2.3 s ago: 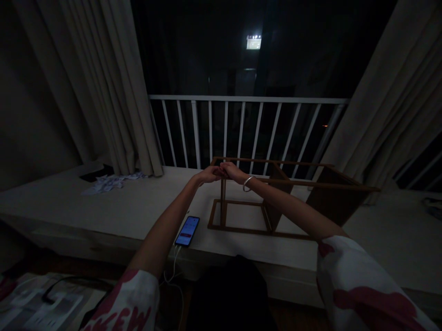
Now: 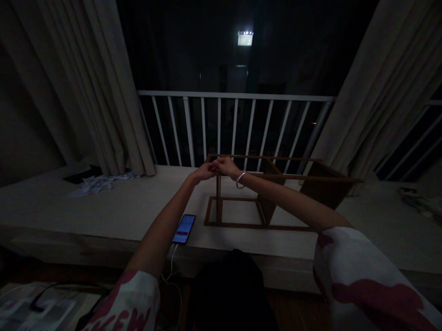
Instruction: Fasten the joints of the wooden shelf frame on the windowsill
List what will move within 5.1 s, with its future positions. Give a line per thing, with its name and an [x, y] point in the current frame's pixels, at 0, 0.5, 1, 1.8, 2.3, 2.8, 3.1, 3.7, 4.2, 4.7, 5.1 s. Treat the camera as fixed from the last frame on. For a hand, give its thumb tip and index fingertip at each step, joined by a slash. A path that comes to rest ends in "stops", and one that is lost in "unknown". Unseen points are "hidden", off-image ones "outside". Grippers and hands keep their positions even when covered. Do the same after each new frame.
wooden shelf frame: [270, 192] [270, 194] [270, 194] [270, 194] [271, 192] [271, 193] [271, 192] [273, 194] [273, 190] [264, 185] [260, 184]
left hand: [219, 175]/[219, 171] [219, 176]/[217, 172] [218, 176]/[217, 173] [218, 177]/[219, 173] [219, 177]/[220, 172] [219, 176]/[219, 173] [219, 176]/[220, 173] [222, 173]/[220, 172] [219, 170]/[218, 169] [210, 165]/[209, 163] [206, 162]/[207, 163]
right hand: [214, 162]/[212, 167] [217, 166]/[221, 166] [219, 169]/[221, 166] [214, 171]/[217, 168] [217, 168]/[220, 166] [216, 167]/[220, 166] [215, 163]/[220, 163] [262, 159]/[263, 157] [293, 167]/[294, 168] [278, 165]/[279, 169] [273, 163]/[274, 169]

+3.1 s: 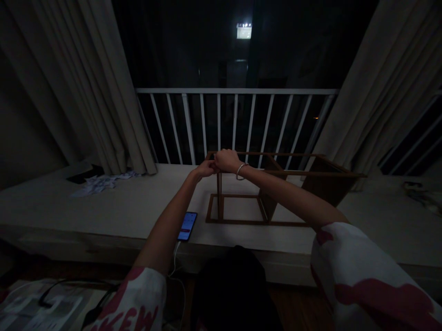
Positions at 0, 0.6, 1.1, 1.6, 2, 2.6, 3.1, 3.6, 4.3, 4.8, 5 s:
wooden shelf frame: [271, 188] [274, 190] [274, 186] [265, 182] [261, 180] [257, 182] [253, 182] [249, 183] stops
left hand: [219, 173]/[219, 170] [222, 170]/[220, 169] [218, 167]/[218, 166] [209, 162]/[209, 160] [205, 159]/[207, 160] [202, 161]/[205, 162] [199, 162]/[203, 163] stops
right hand: [214, 159]/[219, 159] [262, 154]/[263, 153] [294, 162]/[295, 164] [279, 160]/[280, 165] [274, 159]/[275, 165] [272, 152]/[271, 156] [218, 156]/[226, 162] [205, 160]/[206, 164] [200, 160]/[206, 162] [202, 162]/[205, 162] [202, 164]/[206, 163]

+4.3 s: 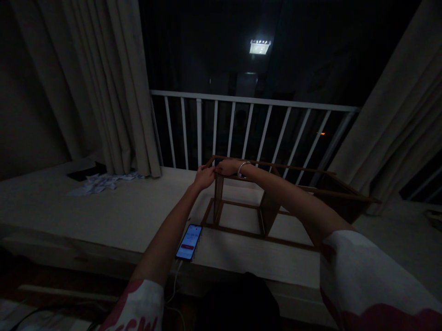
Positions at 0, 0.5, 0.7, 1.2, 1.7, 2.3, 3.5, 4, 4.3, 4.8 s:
left hand: [214, 172]/[218, 172] [214, 173]/[217, 173] [213, 173]/[217, 173] [213, 172]/[217, 172] [214, 172]/[218, 172] [219, 172]/[218, 172] [218, 167]/[218, 172] [217, 164]/[215, 169] [215, 162]/[214, 159] [193, 210]/[194, 209]
right hand: [217, 171]/[222, 172] [218, 174]/[221, 173] [219, 175]/[222, 174] [216, 175]/[217, 173] [217, 177]/[219, 174] [218, 166]/[219, 163] [298, 181]/[299, 189] [296, 188]/[295, 192] [296, 187]/[295, 190] [295, 183]/[295, 190]

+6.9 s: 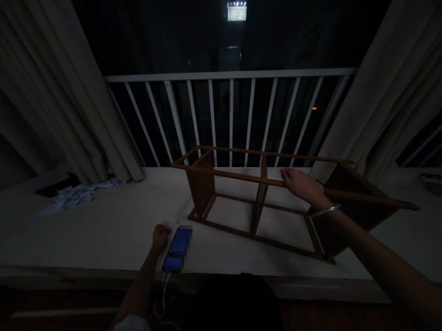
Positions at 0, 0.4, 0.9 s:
left hand: [167, 226]/[167, 227] [165, 242]/[166, 241] unknown

